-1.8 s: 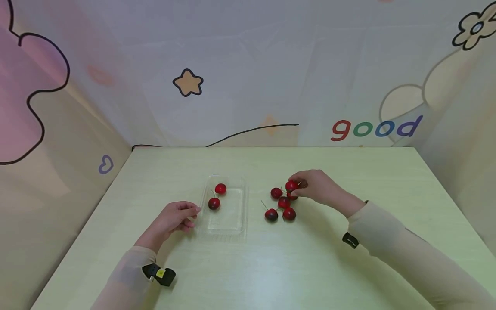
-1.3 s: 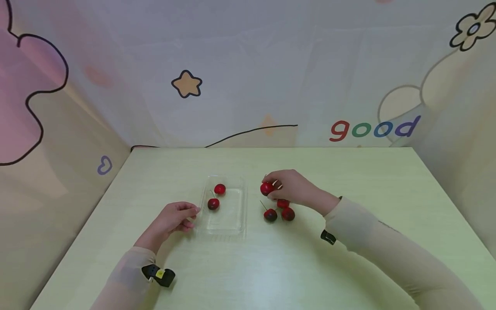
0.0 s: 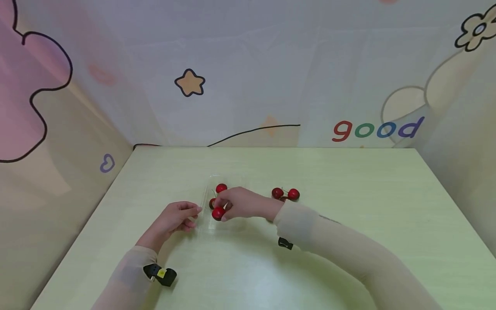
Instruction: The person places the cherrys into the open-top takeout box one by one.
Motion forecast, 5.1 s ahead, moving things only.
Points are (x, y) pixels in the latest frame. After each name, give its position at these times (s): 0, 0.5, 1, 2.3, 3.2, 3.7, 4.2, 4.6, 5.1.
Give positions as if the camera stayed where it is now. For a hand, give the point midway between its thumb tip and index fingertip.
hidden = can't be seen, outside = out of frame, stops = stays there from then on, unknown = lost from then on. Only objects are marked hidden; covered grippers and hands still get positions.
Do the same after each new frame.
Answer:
right hand: (222, 211) (218, 215) (218, 214) (217, 212) (219, 205) (221, 191) (231, 183) (251, 176) (270, 178)

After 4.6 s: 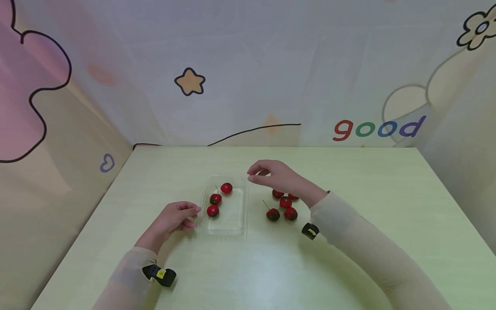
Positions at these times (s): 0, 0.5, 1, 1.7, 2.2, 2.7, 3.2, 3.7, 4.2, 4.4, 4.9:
red cherry: (294, 196) (294, 196) (294, 196) (294, 196) (294, 196) (294, 196) (294, 194) (295, 193) (296, 185) (296, 183) (292, 178)
right hand: (252, 175) (271, 178) (284, 184) (291, 190) (295, 191) (294, 191) (292, 192) (293, 191) (294, 184) (294, 182) (291, 179)

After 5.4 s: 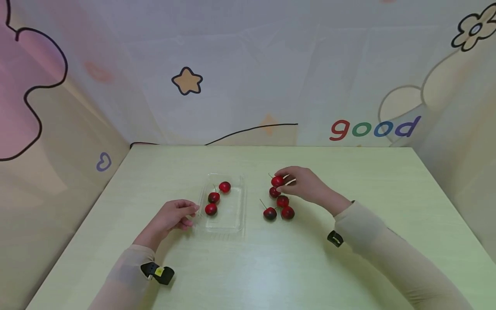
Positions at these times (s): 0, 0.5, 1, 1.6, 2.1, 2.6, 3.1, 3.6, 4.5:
red cherry: (277, 181) (263, 192) (244, 201) (226, 212) (218, 218) (215, 220) (214, 222) (211, 223) (209, 223)
right hand: (278, 182) (265, 191) (247, 199) (229, 210) (222, 216) (218, 218) stops

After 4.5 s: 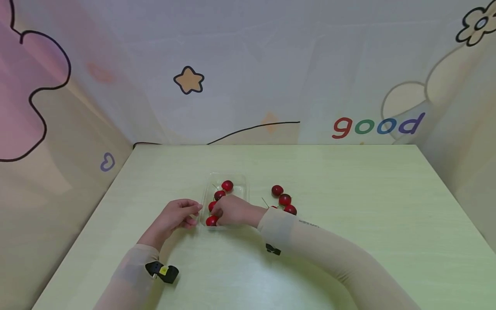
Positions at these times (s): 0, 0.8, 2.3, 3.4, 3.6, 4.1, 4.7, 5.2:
right hand: (219, 216) (222, 205) (261, 193) (288, 205) (289, 207) stops

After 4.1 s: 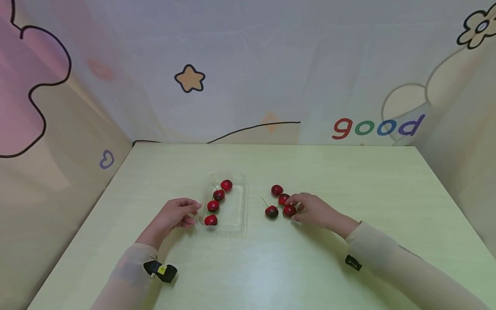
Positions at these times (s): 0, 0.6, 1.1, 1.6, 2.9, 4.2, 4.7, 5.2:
red cherry: (289, 211) (289, 211) (289, 210) (292, 207) (268, 191) (237, 186) (235, 182) (235, 183)
right hand: (288, 209) (288, 211) (288, 210) (290, 206) (269, 189) (239, 186) stops

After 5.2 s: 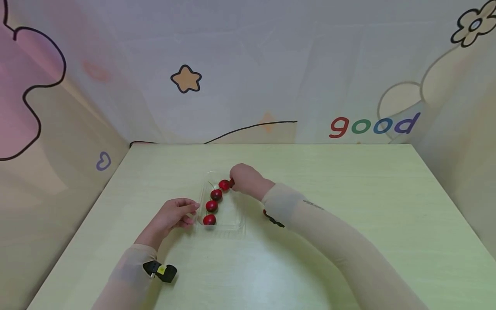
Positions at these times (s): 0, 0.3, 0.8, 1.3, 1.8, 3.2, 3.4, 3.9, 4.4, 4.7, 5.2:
right hand: (238, 185) (237, 186) (237, 186) (238, 189) (239, 190) (243, 178) (251, 180) (263, 191) (270, 207) (272, 211) (271, 211)

